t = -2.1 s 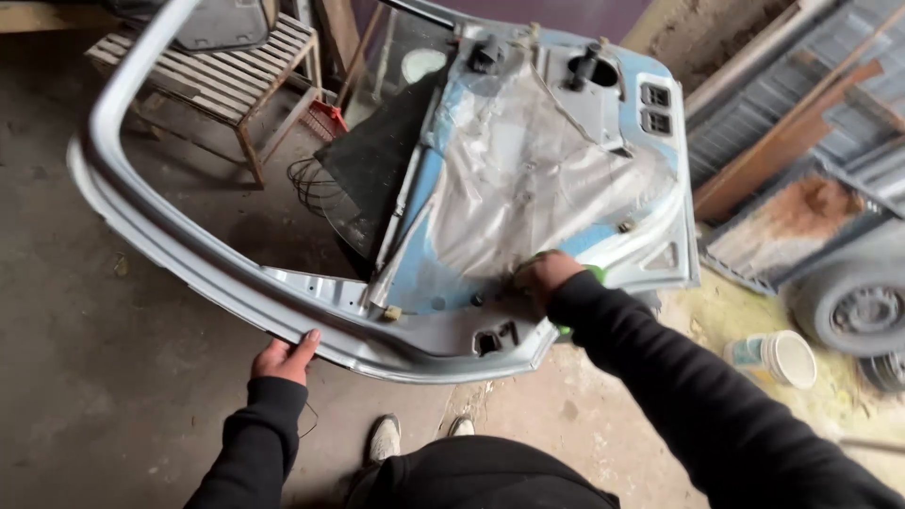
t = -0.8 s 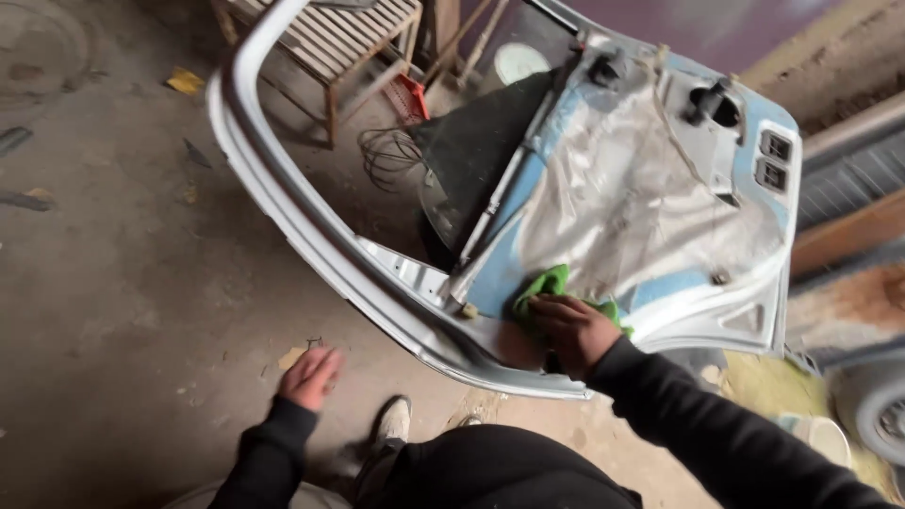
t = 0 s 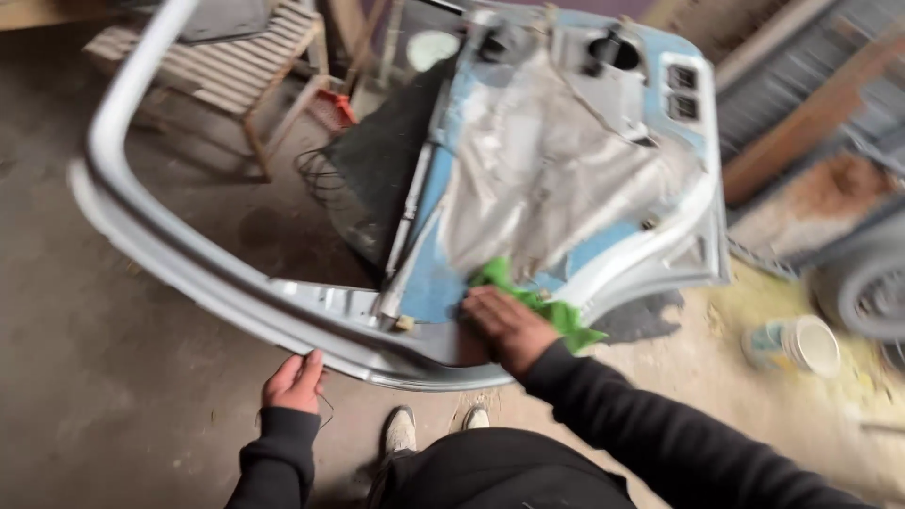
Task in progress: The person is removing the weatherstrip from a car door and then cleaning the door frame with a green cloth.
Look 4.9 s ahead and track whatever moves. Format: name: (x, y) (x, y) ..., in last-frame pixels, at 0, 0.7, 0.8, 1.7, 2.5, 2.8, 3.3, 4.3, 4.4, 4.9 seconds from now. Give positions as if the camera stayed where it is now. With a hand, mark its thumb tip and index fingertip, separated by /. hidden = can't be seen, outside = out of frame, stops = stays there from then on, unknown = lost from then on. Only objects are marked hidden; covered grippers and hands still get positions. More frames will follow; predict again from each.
green cloth: (534, 303) (589, 317) (571, 324) (458, 323) (627, 383) (558, 324) (544, 333) (570, 334) (558, 332) (565, 328)
left hand: (316, 358)/(325, 365) (322, 364)/(328, 374) (316, 363)/(323, 375) (322, 365)/(326, 373) (317, 406)/(325, 407) (343, 399)/(350, 399) (358, 369)/(359, 378) stops
right hand: (497, 335)/(461, 302) (561, 346)/(547, 315) (553, 358)/(544, 315) (475, 349)/(460, 340) (634, 393)/(643, 366) (548, 369)/(533, 331) (549, 365)/(537, 345) (563, 372)/(553, 355) (558, 358)/(540, 335) (565, 360)/(541, 341)

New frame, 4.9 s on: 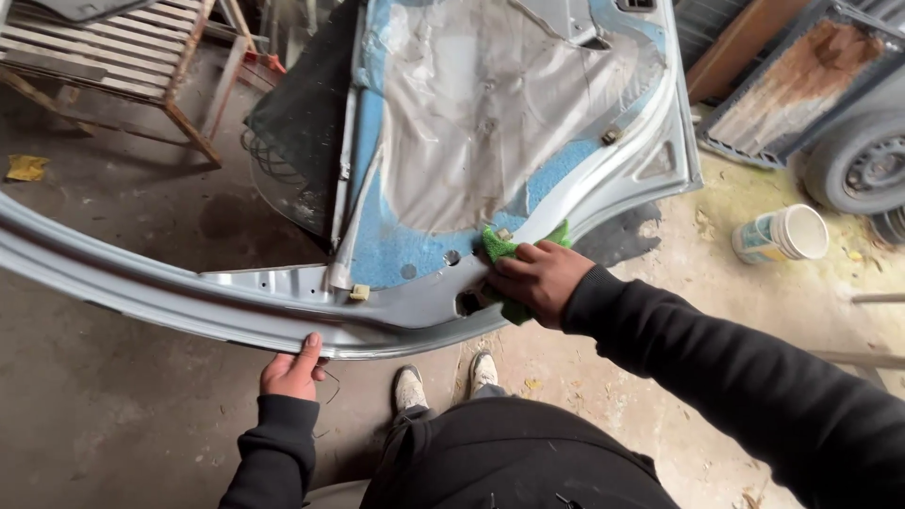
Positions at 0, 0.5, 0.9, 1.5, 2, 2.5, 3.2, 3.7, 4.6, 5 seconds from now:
green cloth: (512, 260) (496, 279) (517, 328) (494, 287) (510, 321) (500, 276) (531, 352) (489, 289) (471, 290) (470, 283)
left hand: (312, 341)/(320, 352) (313, 338)/(314, 356) (314, 333)/(315, 351) (312, 337)/(314, 352) (308, 340)/(315, 348) (311, 342)/(317, 348) (312, 336)/(318, 349) (311, 347)/(319, 357) (289, 365)/(298, 364) (268, 411)/(279, 405)
right hand: (516, 293)/(487, 278) (509, 296)/(490, 280) (531, 360)/(517, 340) (510, 305)/(490, 283) (503, 314)/(503, 308) (517, 298)/(494, 274) (541, 351)/(530, 317) (499, 313)/(483, 283) (488, 310)/(471, 283) (491, 300)/(479, 277)

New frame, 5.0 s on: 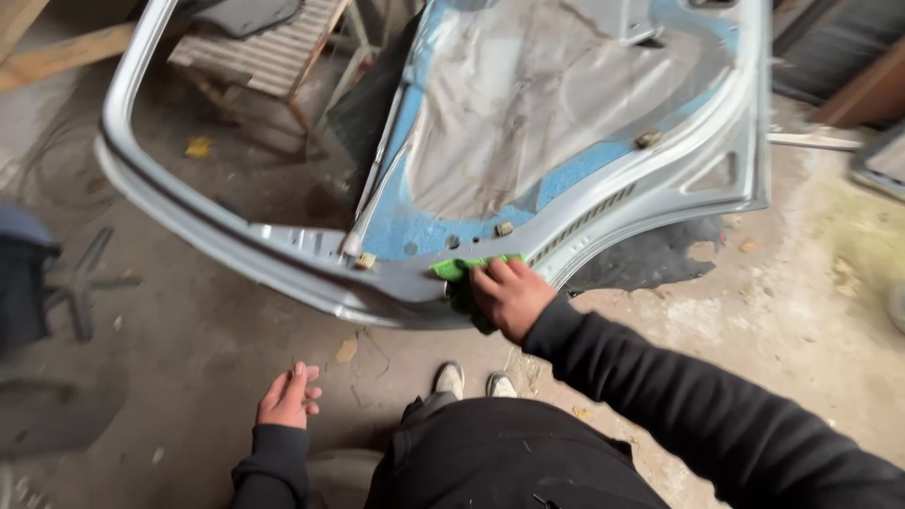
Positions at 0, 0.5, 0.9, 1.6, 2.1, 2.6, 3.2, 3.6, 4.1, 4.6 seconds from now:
green cloth: (468, 284) (475, 277) (483, 293) (489, 292) (499, 295) (507, 307) (516, 318) (506, 305) (491, 288) (521, 302)
left hand: (297, 372)/(309, 371) (281, 398)/(298, 399) (304, 347)/(314, 349) (334, 324)/(340, 336) (340, 338)/(341, 348) (340, 333)/(331, 352) (337, 331)/(326, 353) (334, 332)/(318, 353) (332, 333)/(330, 348) (334, 332)/(329, 351)
right hand: (487, 303)/(478, 280) (507, 295)/(496, 277) (511, 299)/(493, 282) (493, 306)/(502, 294) (502, 306)/(509, 284) (509, 305)/(516, 296) (513, 314)/(524, 303) (510, 302)/(515, 289) (490, 303)/(502, 285) (540, 287)/(546, 278)

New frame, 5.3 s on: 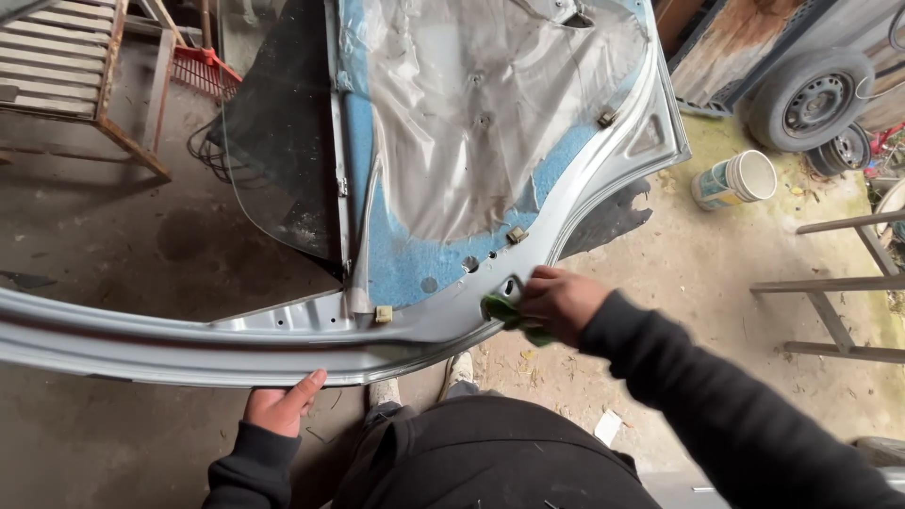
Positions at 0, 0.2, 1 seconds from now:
green cloth: (515, 314) (584, 323) (523, 271)
right hand: (527, 324)/(512, 316) (567, 310)/(557, 302) (548, 274)/(543, 262)

